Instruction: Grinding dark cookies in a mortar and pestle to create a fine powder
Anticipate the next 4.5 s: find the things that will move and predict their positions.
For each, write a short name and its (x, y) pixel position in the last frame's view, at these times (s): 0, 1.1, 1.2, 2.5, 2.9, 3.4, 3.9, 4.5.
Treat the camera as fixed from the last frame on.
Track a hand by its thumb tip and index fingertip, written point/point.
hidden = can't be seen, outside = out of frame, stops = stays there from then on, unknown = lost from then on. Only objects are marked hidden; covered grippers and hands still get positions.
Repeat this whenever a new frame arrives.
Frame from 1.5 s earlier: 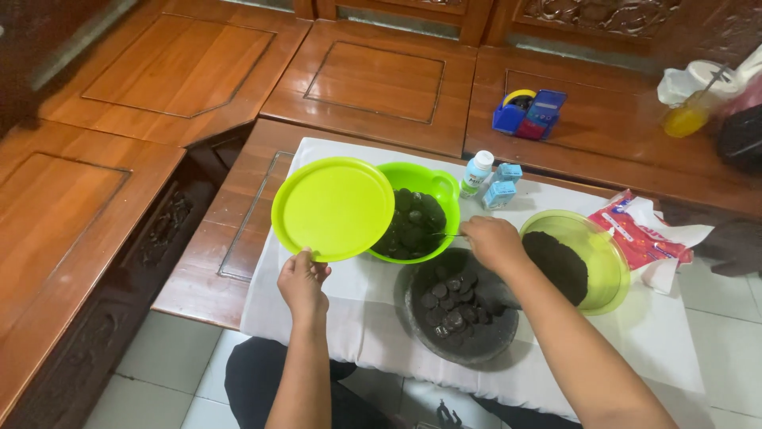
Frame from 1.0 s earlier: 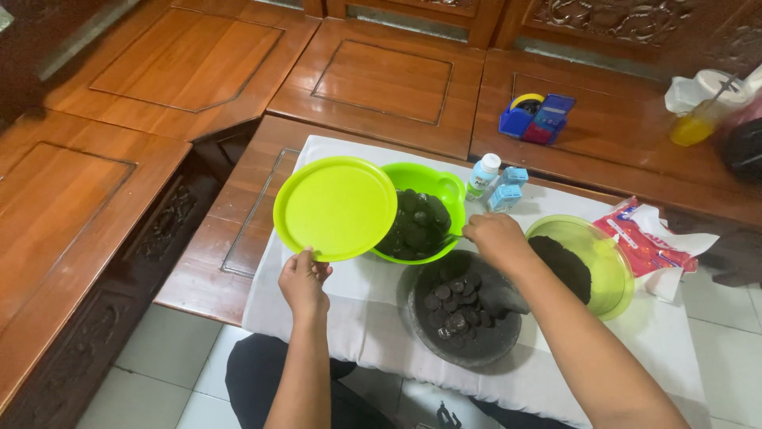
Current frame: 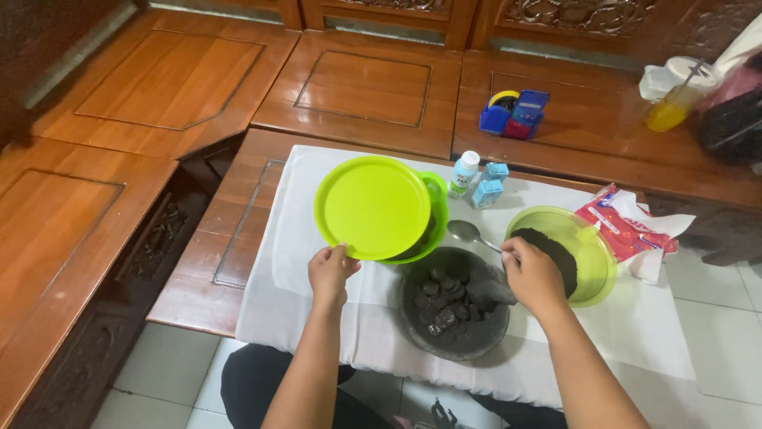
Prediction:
round lime green lid: (373, 207) (383, 210) (385, 210) (393, 213) (393, 213) (389, 213) (391, 197) (389, 196)
lime green bowl with handles: (399, 218) (399, 218) (399, 218) (399, 218) (399, 218) (391, 217) (391, 201) (388, 199)
metal spoon: (481, 240) (554, 258) (552, 258) (557, 277) stops
left hand: (342, 248)/(343, 249) (383, 232)/(370, 231) (384, 231)/(373, 228) (413, 266)/(411, 268) (410, 269)/(410, 274) (368, 246)/(363, 256) (359, 226)/(350, 222) (349, 231)/(345, 242)
right hand: (505, 260)/(501, 252) (572, 275)/(566, 270) (569, 273)/(563, 268) (510, 308)/(502, 313) (510, 316)/(500, 319) (504, 296)/(516, 292) (503, 300)/(514, 295) (494, 304)/(509, 294)

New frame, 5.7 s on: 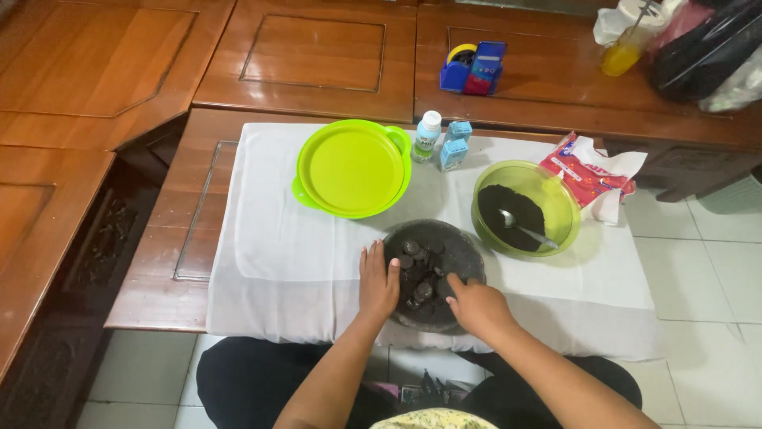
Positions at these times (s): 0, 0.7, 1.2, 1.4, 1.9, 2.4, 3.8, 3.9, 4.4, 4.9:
grey stone pestle: (448, 292) (436, 273) (447, 269) (439, 284) (421, 280) (424, 276) (422, 295) (421, 293) (409, 293) (419, 294)
right hand: (453, 302)/(454, 279) (440, 282)/(437, 261) (447, 276)/(454, 259) (443, 294)/(442, 270) (421, 284)/(419, 268) (422, 284)/(421, 264) (422, 301)/(420, 280) (423, 302)/(423, 280) (415, 303)/(411, 285) (427, 306)/(422, 285)

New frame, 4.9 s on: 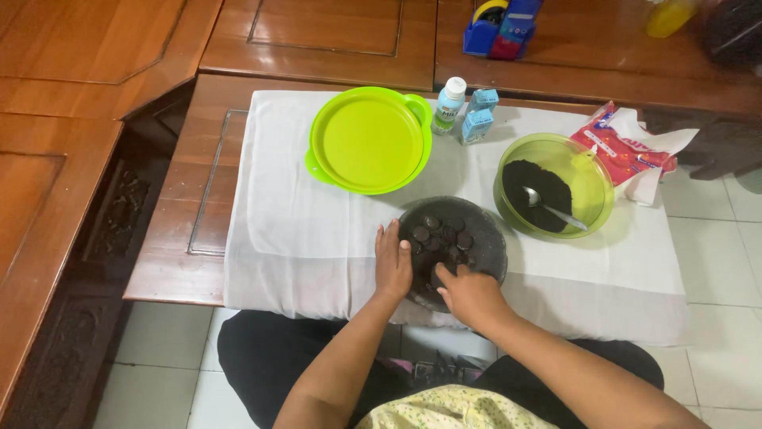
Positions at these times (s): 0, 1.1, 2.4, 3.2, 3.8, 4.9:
grey stone pestle: (438, 279) (429, 282) (445, 286) (471, 262) (456, 264) (443, 260)
left hand: (405, 243)/(398, 222) (425, 307)/(393, 238) stops
right hand: (445, 291)/(441, 269) (438, 288)/(427, 271) (452, 298)/(448, 275) (471, 267)/(479, 255) (454, 277)/(458, 255) (444, 270)/(453, 247)

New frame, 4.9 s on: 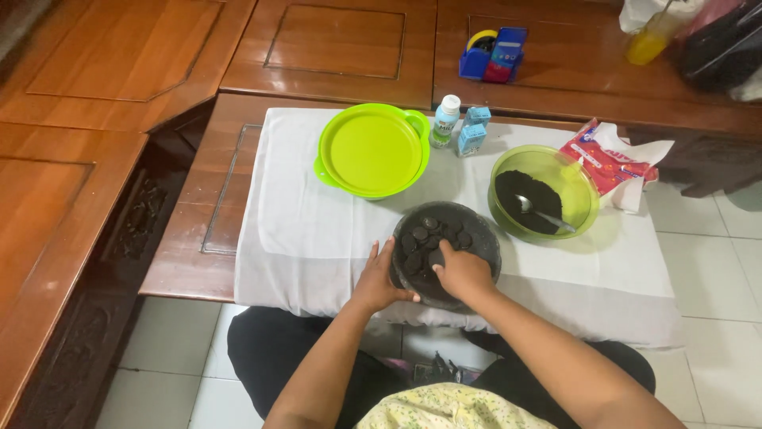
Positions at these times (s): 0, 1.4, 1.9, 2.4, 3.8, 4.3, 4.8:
grey stone pestle: (438, 259) (425, 266) (423, 258) (413, 262) (431, 272) (446, 251) (423, 265)
right hand: (439, 268)/(448, 247) (428, 279)/(431, 256) (426, 267)/(423, 245) (415, 269)/(414, 249) (437, 285)/(435, 262) (445, 252)/(450, 244) (426, 273)/(419, 254)

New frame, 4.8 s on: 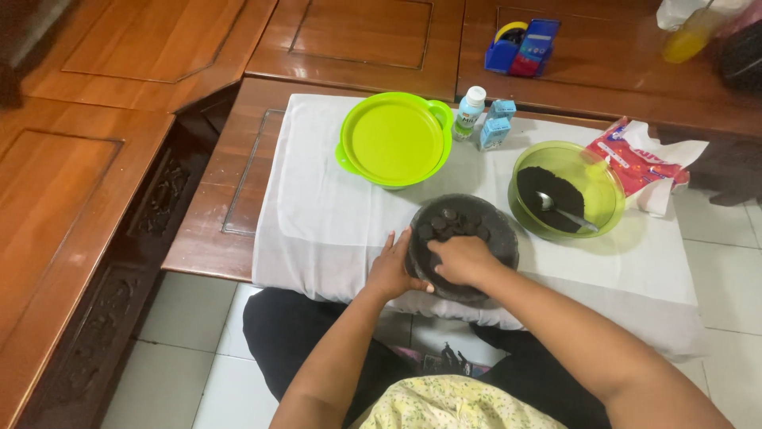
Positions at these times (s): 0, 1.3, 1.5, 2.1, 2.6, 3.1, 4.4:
grey stone pestle: (437, 260) (439, 245) (443, 257) (431, 252) (456, 250) (441, 250) (448, 254)
right hand: (441, 268)/(434, 249) (440, 250)/(441, 235) (446, 266)/(450, 245) (434, 264)/(438, 245) (456, 256)/(461, 243) (442, 259)/(446, 239) (450, 263)/(455, 244)

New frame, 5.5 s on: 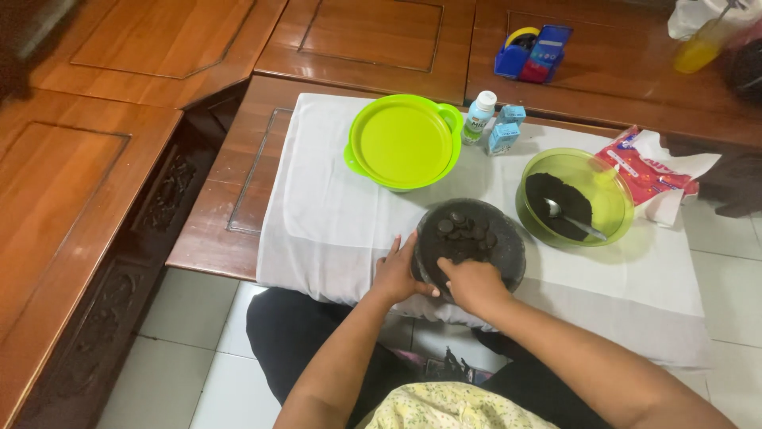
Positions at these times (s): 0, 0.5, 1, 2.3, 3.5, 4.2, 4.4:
grey stone pestle: (445, 276) (508, 247) (483, 265) (448, 277) (460, 267) (491, 220) (486, 235)
right hand: (453, 282)/(449, 263) (503, 248)/(512, 237) (481, 267)/(486, 255) (459, 284)/(447, 264) (459, 280)/(469, 260) (490, 222)/(498, 212) (484, 237)/(491, 225)

